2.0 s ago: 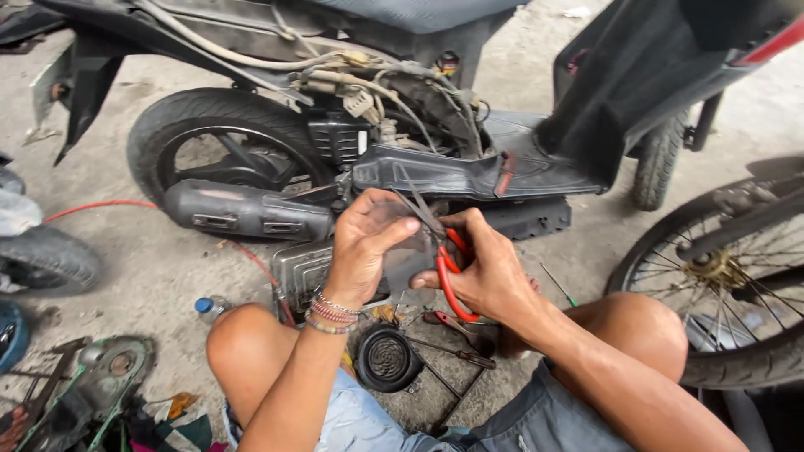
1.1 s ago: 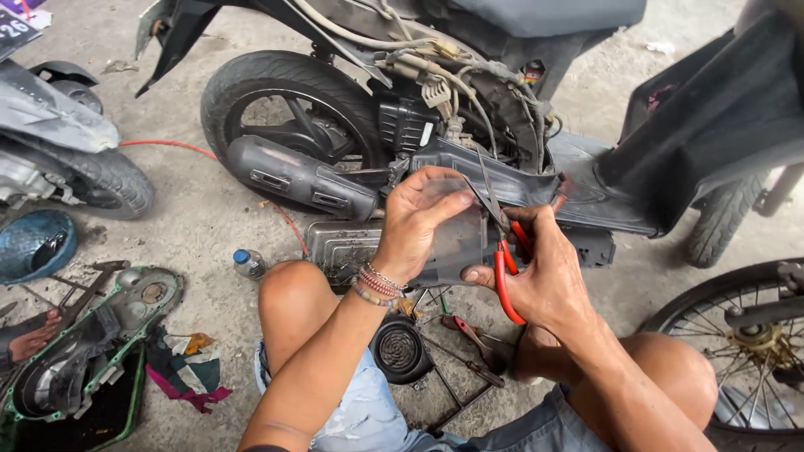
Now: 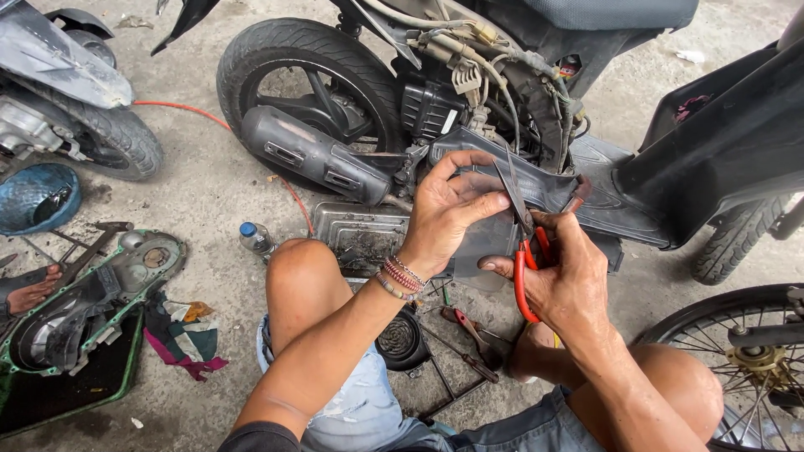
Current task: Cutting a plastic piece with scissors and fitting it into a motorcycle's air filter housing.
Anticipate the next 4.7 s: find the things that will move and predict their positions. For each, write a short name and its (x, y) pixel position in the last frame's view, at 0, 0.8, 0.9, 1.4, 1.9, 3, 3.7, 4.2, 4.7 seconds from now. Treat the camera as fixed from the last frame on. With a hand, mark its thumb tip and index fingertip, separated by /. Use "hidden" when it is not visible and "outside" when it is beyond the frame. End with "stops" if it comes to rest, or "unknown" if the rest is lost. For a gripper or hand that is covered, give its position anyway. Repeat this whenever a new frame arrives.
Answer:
red-handled scissors: (525, 239) (527, 238) (527, 239) (532, 236) (537, 248) (543, 248) stops
left hand: (508, 198)/(489, 158) (508, 199)/(492, 155) (508, 199)/(491, 153) (511, 195)/(487, 141) (516, 214)/(494, 146) (511, 209)/(488, 130) (518, 208)/(485, 124) (513, 215)/(483, 122) (514, 213)/(481, 121)
right hand: (485, 265)/(536, 220) (484, 260)/(534, 219) (485, 262)/(534, 220) (489, 260)/(539, 216) (490, 272)/(544, 218) (498, 280)/(548, 223) (502, 274)/(547, 223) (501, 287)/(545, 224) (507, 282)/(550, 225)

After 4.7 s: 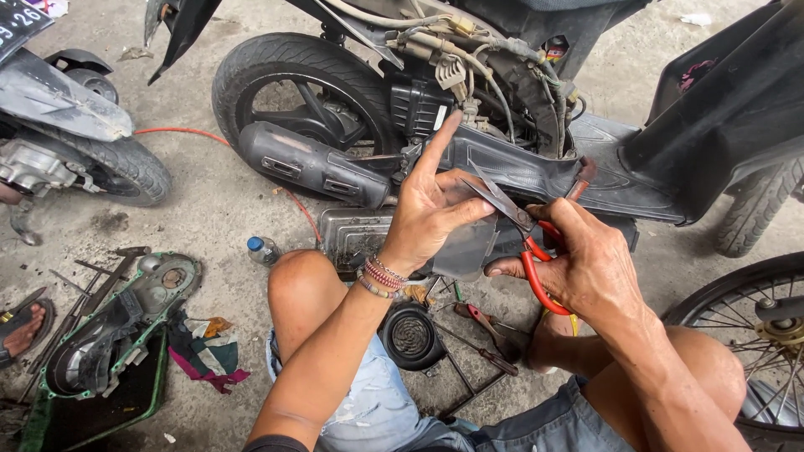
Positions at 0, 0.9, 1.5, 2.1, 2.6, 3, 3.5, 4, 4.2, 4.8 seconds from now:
red-handled scissors: (529, 236) (533, 239) (540, 246) (547, 245) (559, 285) (490, 367) (484, 408) (481, 398) stops
translucent plastic piece: (466, 237) (461, 239) (462, 241) (467, 243) (448, 229) (451, 223) (430, 224) (430, 227) (421, 238) (427, 233)
black plastic housing with round grille: (411, 335) (411, 335) (411, 335) (411, 335) (411, 335) (411, 335) (411, 335) (408, 332) (406, 336) (431, 313)
left hand: (491, 205)/(452, 118) (487, 208)/(449, 110) (487, 224)/(460, 116) (489, 224)/(470, 120) (468, 184)/(459, 149) (435, 180)/(432, 167) (418, 193)/(405, 133) (433, 201)/(415, 137) (426, 192)/(413, 137) (426, 209)/(428, 160)
right hand: (495, 274)/(532, 213) (502, 278)/(538, 222) (509, 291)/(551, 241) (517, 284)/(561, 246) (549, 286)/(550, 264) (480, 361)/(484, 354) (464, 354)/(473, 352) (432, 343)/(448, 345) (435, 348)/(444, 345) (486, 313)/(485, 307)

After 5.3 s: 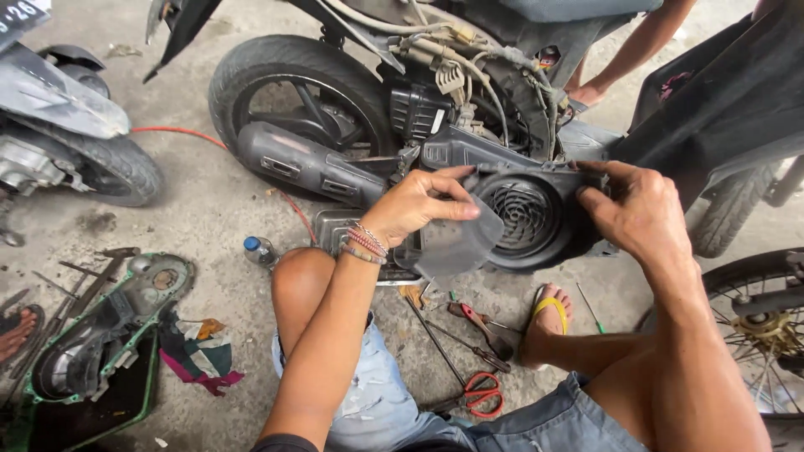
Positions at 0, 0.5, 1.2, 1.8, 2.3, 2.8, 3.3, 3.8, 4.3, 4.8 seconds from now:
translucent plastic piece: (460, 241) (475, 219) (498, 193) (696, 125) (568, 177) (604, 198) (582, 145) (545, 157) (534, 174) (536, 174)
black plastic housing with round grille: (525, 216) (554, 181) (541, 130) (526, 162) (496, 251) (473, 237) (508, 195) (512, 169) (518, 159) (528, 158)
left hand: (471, 215)/(472, 209) (487, 180)/(489, 177) (486, 154)/(479, 152) (450, 149)/(478, 161) (470, 204)/(460, 210) (466, 177)/(432, 165) (452, 163)/(466, 126) (441, 161)/(443, 148) (443, 180)/(445, 153) (443, 184)/(443, 156)
right hand: (593, 201)/(585, 170) (678, 142)/(651, 108) (512, 218)/(531, 226) (673, 190)/(670, 165) (588, 185)/(586, 160) (656, 194)/(621, 153) (643, 163)/(643, 152) (597, 175)/(611, 149) (588, 184)/(598, 145) (591, 182)/(614, 149)

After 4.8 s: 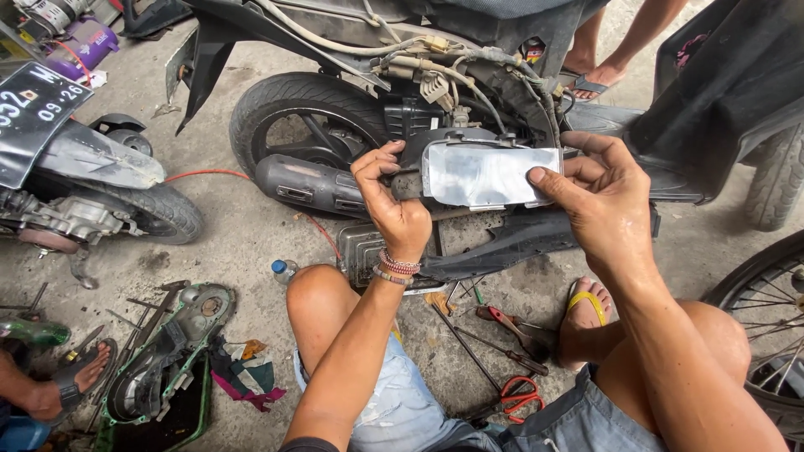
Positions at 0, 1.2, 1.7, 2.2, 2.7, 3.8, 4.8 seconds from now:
translucent plastic piece: (490, 175) (560, 137) hidden hidden hidden hidden (518, 225)
black plastic housing with round grille: (462, 161) (476, 172) (492, 174) (525, 155) (490, 212) (444, 170) (493, 212)
left hand: (406, 194)/(396, 169) (425, 164)/(413, 176) (438, 174)/(422, 181) (460, 210)/(432, 137) (474, 246)/(454, 166) (455, 188)/(405, 160) (481, 218)/(479, 170)
right hand: (540, 176)/(562, 141) (525, 179)/(528, 156) (525, 171)/(546, 138) (577, 152)/(580, 137) (479, 176)/(469, 155) (504, 291)/(526, 276) (538, 184)/(551, 161)

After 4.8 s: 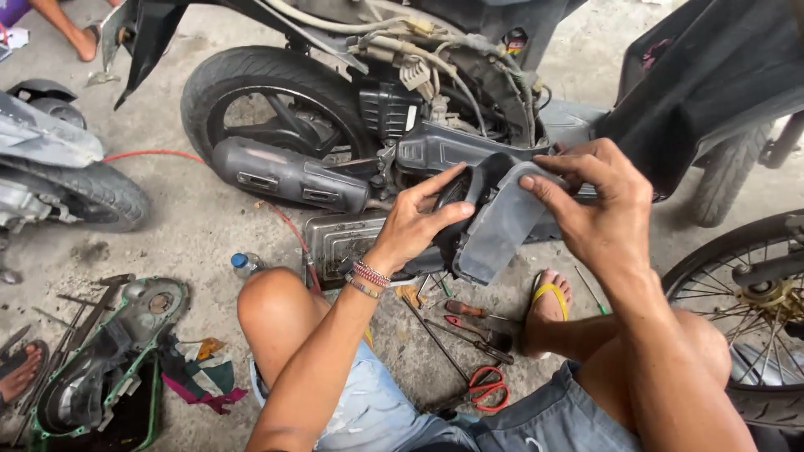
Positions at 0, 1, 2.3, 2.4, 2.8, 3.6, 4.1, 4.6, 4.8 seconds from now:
translucent plastic piece: (505, 223) (523, 223) (528, 219) (535, 213) (529, 219) (536, 226) (526, 237) (530, 224) (534, 223)
black plastic housing with round grille: (477, 207) (495, 196) (502, 203) (507, 198) (503, 196) (505, 190) (493, 208) (495, 189) (504, 182)
left hand: (467, 213)/(465, 163) (503, 246)/(483, 153) (518, 249)/(497, 139) (518, 256)/(498, 141) (510, 241)/(489, 142) (517, 250)/(495, 141) (513, 246)/(489, 149) stops
right hand: (527, 182)/(542, 159) (523, 181)/(538, 161) (556, 142)/(545, 141) (559, 139)/(547, 138) (546, 156)/(546, 142) (511, 188)/(533, 157) (500, 201)/(516, 155) (503, 195)/(518, 163) (529, 179)/(550, 113)

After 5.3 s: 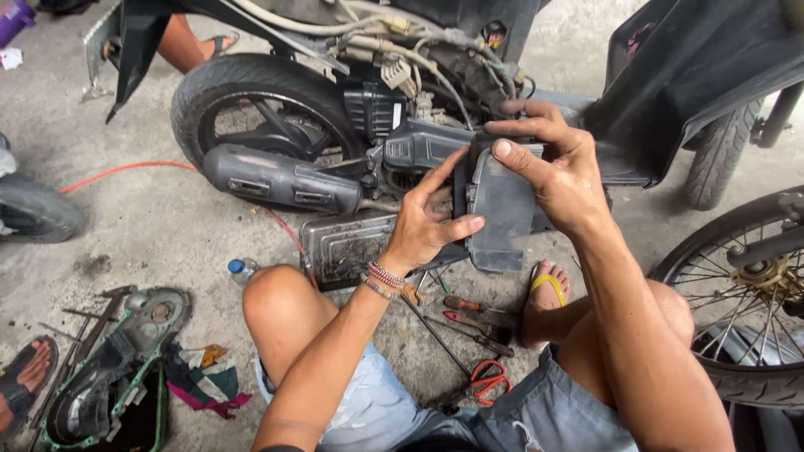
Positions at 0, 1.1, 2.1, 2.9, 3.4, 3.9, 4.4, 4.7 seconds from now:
translucent plastic piece: (502, 207) (459, 169) (410, 136) (423, 141) (431, 175) (434, 184) (438, 186) (453, 200)
black plastic housing with round grille: (477, 191) (436, 162) (403, 144) (412, 150) (419, 179) (422, 185) (428, 187) (441, 198)
left hand: (487, 224)/(467, 150) (439, 194)/(408, 119) (399, 174)/(364, 110) (424, 172)/(364, 113) (349, 161)/(370, 107) (366, 196)/(380, 101) (380, 204)/(369, 97) (415, 212)/(402, 109)
right hand: (496, 147)/(494, 130) (463, 247)/(459, 228) (530, 149)/(527, 174) (478, 176)/(487, 174) (486, 189)/(494, 191) (493, 197)/(506, 201) (493, 199)/(519, 191) (466, 239)/(477, 200)

